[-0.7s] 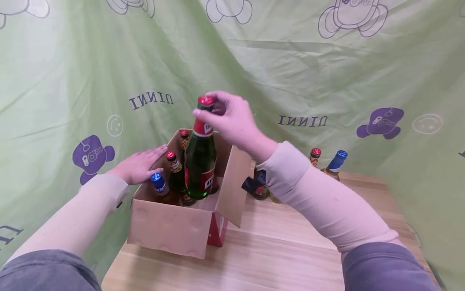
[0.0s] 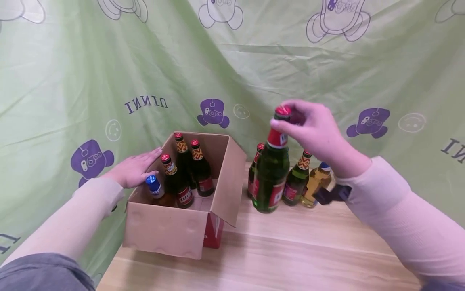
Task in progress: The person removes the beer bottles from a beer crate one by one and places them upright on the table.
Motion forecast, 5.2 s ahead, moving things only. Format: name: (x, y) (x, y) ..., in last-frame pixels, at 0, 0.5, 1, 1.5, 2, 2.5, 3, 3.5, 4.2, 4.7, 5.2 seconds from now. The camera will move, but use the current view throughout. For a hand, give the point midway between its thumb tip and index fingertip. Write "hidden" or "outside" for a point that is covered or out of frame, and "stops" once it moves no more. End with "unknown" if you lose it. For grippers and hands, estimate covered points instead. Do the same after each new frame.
green beer bottle with red neck label: (271, 168) (306, 194) (342, 199) (357, 192) (351, 185) (347, 181) (341, 180) (339, 175) stops
right hand: (274, 118) (314, 162) (360, 169) (375, 163) (371, 160) (364, 157) (356, 156) (330, 121) (234, 120) (198, 136) (192, 148)

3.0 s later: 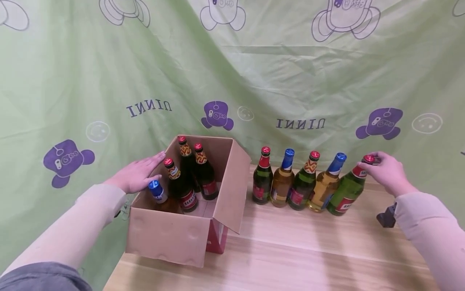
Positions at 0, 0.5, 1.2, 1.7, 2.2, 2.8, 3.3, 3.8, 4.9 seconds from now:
green beer bottle with yellow patterned neck: (205, 174) (205, 174) (205, 174) (205, 174) (201, 175) (204, 183) (198, 173) (209, 144) (269, 204)
right hand: (367, 159) (338, 123) (237, 123) (201, 139) (195, 151) (199, 152) (195, 130) (212, 70) (270, 171)

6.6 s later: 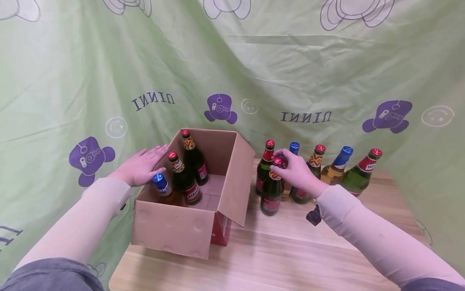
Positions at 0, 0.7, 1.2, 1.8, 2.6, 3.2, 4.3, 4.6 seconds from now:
clear beer bottle with blue cap: (166, 191) (166, 191) (166, 191) (169, 194) (183, 186) (216, 142) (291, 193) (307, 201)
right hand: (274, 161) (194, 156) (161, 173) (157, 187) (169, 166) (214, 81) (304, 154) (318, 167)

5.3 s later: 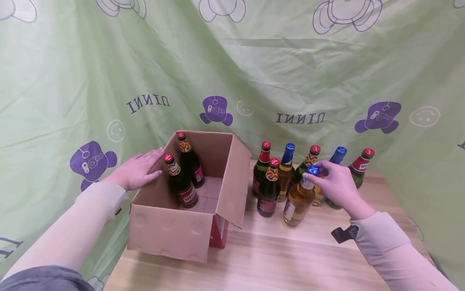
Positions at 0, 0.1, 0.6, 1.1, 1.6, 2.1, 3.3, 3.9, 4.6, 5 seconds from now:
clear beer bottle with blue cap: (300, 199) (299, 198) (298, 197) (295, 192) (292, 190) (292, 189) (279, 187) stops
right hand: (310, 174) (310, 173) (307, 173) (303, 168) (299, 165) (298, 164) (204, 133) (174, 145) (170, 164) (171, 163)

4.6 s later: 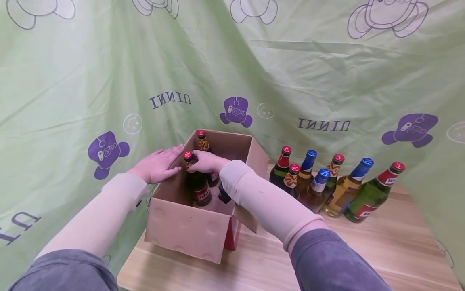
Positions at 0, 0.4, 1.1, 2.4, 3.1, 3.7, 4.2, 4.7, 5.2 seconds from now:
green beer bottle with yellow patterned neck: (197, 183) (199, 183) (207, 175) (262, 159) (302, 222) (344, 223) (342, 209) (340, 206) (340, 204)
right hand: (188, 162) (190, 161) (198, 143) (250, 97) (309, 188) (356, 195) (358, 184) (354, 182) (351, 176)

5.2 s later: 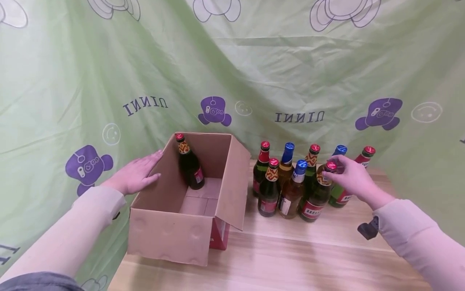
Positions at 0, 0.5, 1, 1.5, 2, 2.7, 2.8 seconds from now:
green beer bottle with yellow patterned neck: (190, 163) (190, 163) (190, 163) (190, 163) (188, 165) (195, 169) (198, 170)
right hand: (326, 167) (271, 122) (208, 116) (185, 125) (178, 142) (185, 149) (184, 147)

